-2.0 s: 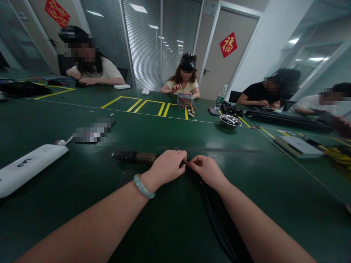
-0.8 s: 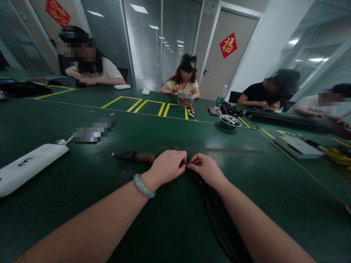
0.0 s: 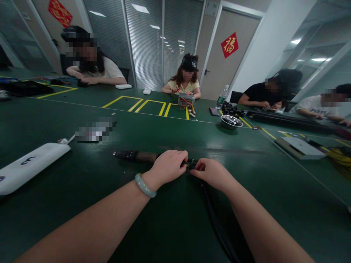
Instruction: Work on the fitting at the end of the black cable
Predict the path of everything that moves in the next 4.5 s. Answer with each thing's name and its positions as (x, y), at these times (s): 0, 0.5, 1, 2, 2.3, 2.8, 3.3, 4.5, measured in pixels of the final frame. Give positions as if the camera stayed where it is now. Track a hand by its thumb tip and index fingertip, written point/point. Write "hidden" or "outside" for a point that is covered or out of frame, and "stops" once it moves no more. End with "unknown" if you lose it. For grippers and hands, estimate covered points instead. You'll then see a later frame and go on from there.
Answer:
right hand: (192, 172)/(197, 172) (195, 162)/(194, 163) (194, 164)/(194, 164) (192, 165)/(193, 166) stops

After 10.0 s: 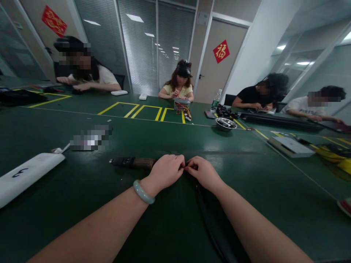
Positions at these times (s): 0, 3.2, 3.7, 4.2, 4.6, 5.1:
dark electric screwdriver with black cable: (150, 164) hidden (288, 170) (241, 167) (192, 163) (151, 168)
left hand: (183, 168)/(183, 166) (190, 177)/(192, 161) (190, 176)/(192, 161) (191, 175)/(192, 157) (192, 168)/(196, 153) (183, 161)/(188, 151)

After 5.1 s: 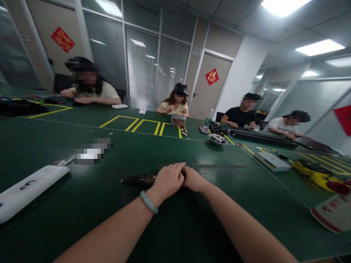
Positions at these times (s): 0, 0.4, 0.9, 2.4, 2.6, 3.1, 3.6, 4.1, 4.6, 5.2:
left hand: (183, 173)/(187, 164) (189, 182)/(188, 170) (185, 181)/(184, 175) (182, 178)/(183, 176) (182, 178)/(183, 177) (185, 179)/(186, 177) (186, 178)/(184, 177) (186, 176)/(184, 177) (186, 179)/(185, 180) (183, 187)/(183, 184)
right hand: (178, 183)/(176, 171) (203, 195)/(207, 192) (195, 191)/(194, 195) (191, 187)/(193, 188) (191, 189)/(193, 191) (190, 188)/(193, 189) (190, 184)/(192, 185) (191, 186)/(192, 186) (192, 189)/(195, 190) (193, 190)/(195, 191)

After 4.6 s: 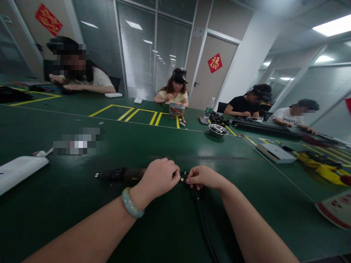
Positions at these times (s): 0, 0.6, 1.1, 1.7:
left hand: (179, 172)/(178, 173) (175, 180)/(176, 178) (176, 177)/(177, 174) (182, 181)/(184, 180)

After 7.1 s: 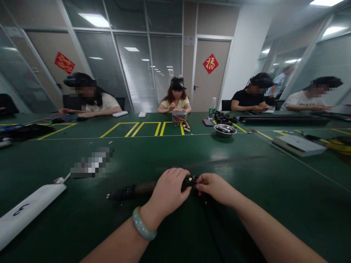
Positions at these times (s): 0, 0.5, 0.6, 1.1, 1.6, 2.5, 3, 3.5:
left hand: (189, 187)/(191, 178) (186, 184)/(186, 180) (186, 184)/(186, 180) (186, 184)/(187, 182) stops
right hand: (197, 187)/(197, 189) (194, 176)/(193, 179) (194, 177)/(194, 180) (196, 184)/(195, 185) (195, 185)/(195, 186) stops

